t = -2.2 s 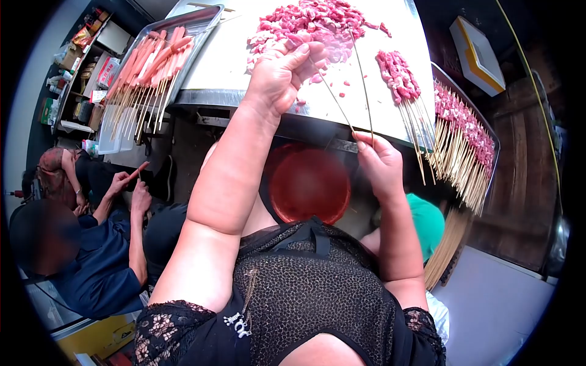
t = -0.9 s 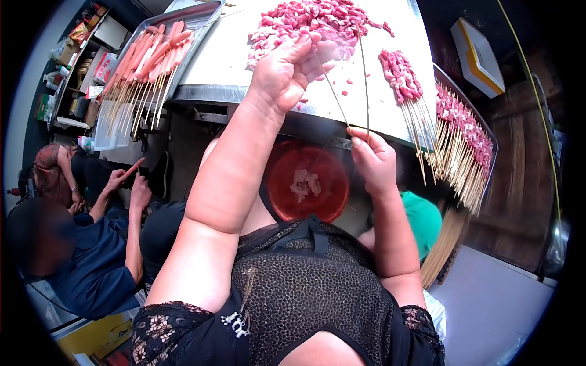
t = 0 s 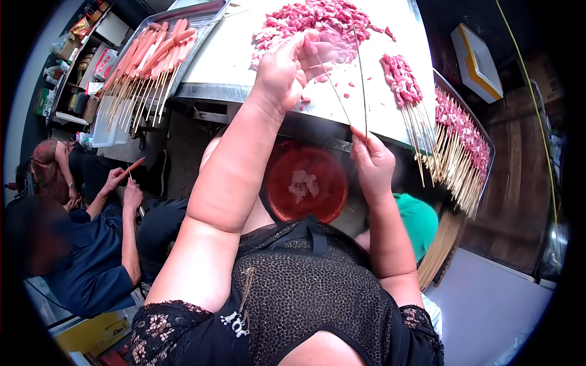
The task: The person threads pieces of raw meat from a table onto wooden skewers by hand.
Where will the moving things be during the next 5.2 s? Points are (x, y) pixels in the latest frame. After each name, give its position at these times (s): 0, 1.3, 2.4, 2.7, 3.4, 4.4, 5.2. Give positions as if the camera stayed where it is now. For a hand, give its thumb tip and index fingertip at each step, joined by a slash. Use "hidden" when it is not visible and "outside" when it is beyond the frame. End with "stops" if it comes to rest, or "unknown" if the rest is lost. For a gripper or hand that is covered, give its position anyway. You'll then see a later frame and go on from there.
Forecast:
wooden skewer: (339, 97) (373, 84) (339, 95) (341, 95) (352, 99) (341, 99) (350, 97)
wooden skewer: (363, 90) (411, 83) (372, 92) (375, 94) (385, 92) (374, 89) (388, 88)
red meat piece: (311, 44) (374, 89) (345, 106) (347, 106) (354, 107) (345, 109) (355, 108)
pale fatty meat piece: hidden hidden (307, 38) (308, 33) (339, 47) (321, 49) (311, 41)
left hand: (296, 37)/(317, 36) (328, 75)/(328, 70) (311, 40)/(313, 31) (305, 31)/(316, 35) (342, 54)/(355, 60) (312, 47)/(328, 49) (302, 40)/(315, 45)
right hand: (355, 140)/(354, 129) (380, 131)/(374, 119) (361, 142)/(355, 133) (362, 142)/(356, 133) (364, 139)/(358, 127) (356, 141)/(351, 128) (366, 139)/(360, 127)

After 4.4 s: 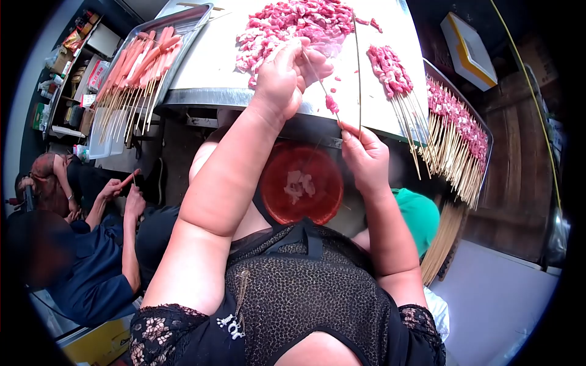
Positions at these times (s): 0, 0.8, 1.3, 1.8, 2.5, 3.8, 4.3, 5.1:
wooden skewer: (327, 94) (336, 91) (331, 100) (329, 98) (319, 98) (313, 97) (306, 97) (340, 89)
wooden skewer: (360, 81) (375, 78) (362, 89) (361, 88) (354, 87) (345, 83) (346, 81) (376, 83)
red meat piece: (331, 104) (342, 102) (340, 113) (335, 110) (325, 110) (319, 110) (310, 110) (343, 99)
pale fatty meat piece: (301, 44) (291, 37) (291, 37) (297, 45) (299, 50) (286, 46) (281, 51) (334, 78)
left hand: (292, 43)/(309, 44) (281, 37)/(296, 41) (282, 32)/(295, 33) (287, 42)/(303, 42) (289, 50)/(304, 55) (276, 45)/(292, 42) (271, 41)/(276, 49) (312, 52)/(322, 50)
right hand: (345, 136)/(339, 123) (356, 133)/(349, 122) (356, 140)/(350, 130) (351, 139)/(346, 127) (341, 140)/(334, 128) (330, 142)/(329, 129) (322, 138)/(312, 127) (352, 128)/(343, 117)

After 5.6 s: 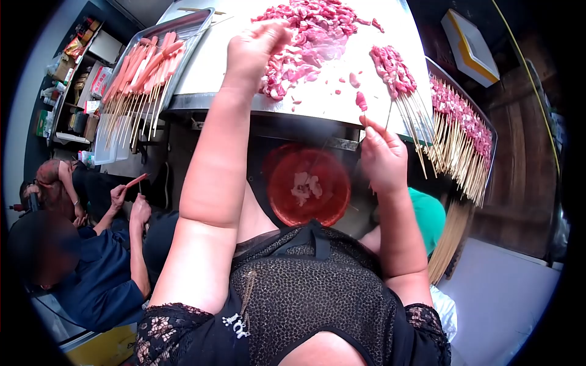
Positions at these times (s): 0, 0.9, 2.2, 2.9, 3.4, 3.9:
wooden skewer: (358, 90) (338, 96) (325, 99) (337, 93) (331, 98) (333, 99)
wooden skewer: (396, 84) (369, 87) (353, 82) (369, 81) (364, 83) (365, 83)
red meat piece: (361, 100) (343, 107) (334, 112) (343, 104) (340, 113) (343, 110)
pale fatty meat piece: (354, 81) (333, 88) (321, 96) (334, 90) (328, 96) (330, 93)
pink meat piece: hidden (278, 47) (292, 56) (316, 65) (297, 50) (301, 49)
left hand: (276, 25)/(283, 27) (275, 37)/(283, 36) (295, 50)/(296, 40) (313, 61)/(323, 72) (290, 48)/(301, 48) (287, 48)/(303, 47)
right hand: (369, 131)/(360, 119) (356, 135)/(347, 125) (349, 138)/(345, 127) (354, 132)/(348, 121) (355, 139)/(348, 129) (357, 136)/(351, 125)

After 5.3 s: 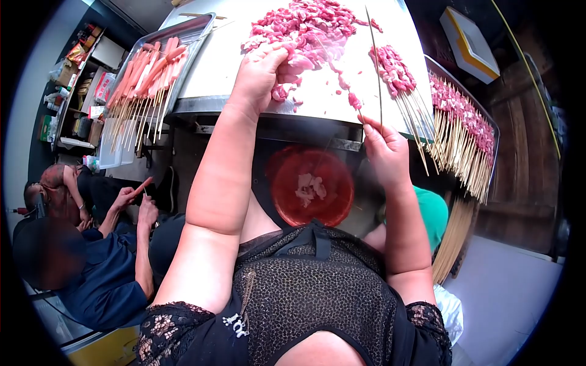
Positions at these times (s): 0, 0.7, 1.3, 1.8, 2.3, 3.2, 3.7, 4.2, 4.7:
wooden skewer: (348, 89) (347, 91) (330, 100) (332, 101) (329, 101) (328, 96) (307, 93) (343, 103) (344, 109)
wooden skewer: (379, 78) (379, 79) (358, 83) (358, 83) (355, 85) (359, 84) (333, 83) (383, 92) (385, 103)
red meat piece: (354, 101) (354, 102) (340, 112) (342, 112) (339, 113) (329, 99) (335, 100) (342, 103) (344, 109)
pale fatty meat piece: (343, 82) (342, 84) (326, 94) (328, 96) (325, 97) hidden hidden hidden hidden
pink meat piece: (334, 68) (333, 69) (313, 80) (316, 83) (315, 83) hidden hidden hidden hidden
pink meat piece: (287, 66) (306, 73) (286, 48) (298, 56) (303, 62) hidden hidden hidden hidden
left hand: (286, 49)/(295, 50) (301, 64)/(303, 62) (280, 43)/(289, 48) (286, 47)/(296, 47) (289, 51)/(300, 51) (303, 59)/(313, 60) (298, 63)/(301, 51) (333, 79)/(352, 89) (334, 62)/(351, 70)
right hand: (367, 128)/(360, 118) (366, 131)/(359, 120) (355, 137)/(348, 128) (360, 136)/(354, 126) (355, 138)/(349, 128) (349, 131)/(340, 122) (334, 139)/(328, 127) (356, 152)/(351, 134) (363, 169)/(357, 151)

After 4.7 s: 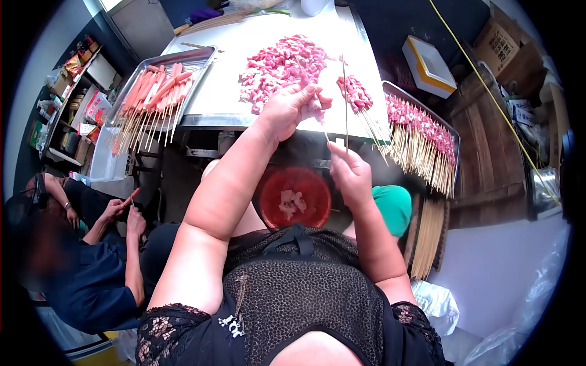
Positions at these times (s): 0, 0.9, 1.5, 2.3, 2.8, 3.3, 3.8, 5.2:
wooden skewer: (319, 117) (359, 110) stops
wooden skewer: (346, 110) (337, 83) (325, 98) (306, 106) (310, 106) (315, 106) (310, 108) (322, 108)
red meat piece: hidden hidden (288, 75) (276, 66) (283, 68) (299, 75) (289, 73) (315, 95)
left hand: (311, 84)/(323, 90) (291, 93)/(290, 93) (282, 70)/(282, 60) (273, 65)/(281, 66) (280, 68)/(287, 69) (299, 77)/(308, 79) (289, 72)/(291, 69) (310, 88)/(319, 92)
right hand: (334, 157)/(329, 146) (347, 116)/(339, 116) (341, 131)/(338, 121) (331, 137)/(327, 128) (335, 137)/(331, 127) (331, 134)/(328, 125) (331, 137)/(327, 128) (336, 136)/(332, 126)

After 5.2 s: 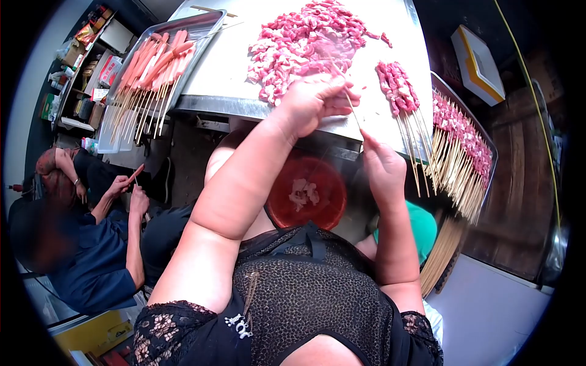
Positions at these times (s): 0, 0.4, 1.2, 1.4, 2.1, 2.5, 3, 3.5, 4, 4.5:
wooden skewer: (352, 106) (361, 95) (336, 103) (338, 103) (338, 107) (336, 108) (337, 108) (336, 107) (339, 103) (365, 99)
red meat piece: (344, 88) (362, 96) (339, 107) (341, 108) (341, 111) (336, 108) (337, 108) (335, 107) (338, 99) (365, 96)
pale fatty meat piece: hidden hidden (298, 42) (304, 49) (304, 50) (309, 52) (307, 55) (316, 59) (331, 80) (360, 72)
left hand: (339, 78)/(350, 84) (306, 56)/(309, 48) (296, 47)/(300, 41) (300, 49)/(309, 45) (295, 49)/(310, 50) (303, 53)/(318, 55) (297, 47)/(310, 46) (308, 54)/(322, 57) (326, 71)/(339, 73) (320, 34)/(318, 30)
right hand: (364, 147)/(362, 133) (375, 140)/(374, 125) (362, 147)/(358, 133) (362, 147)/(360, 134) (365, 149)/(361, 136) (357, 147)/(354, 134) (357, 148)/(355, 135) (353, 146)/(349, 134) (353, 141)/(348, 128) (373, 141)/(371, 125)

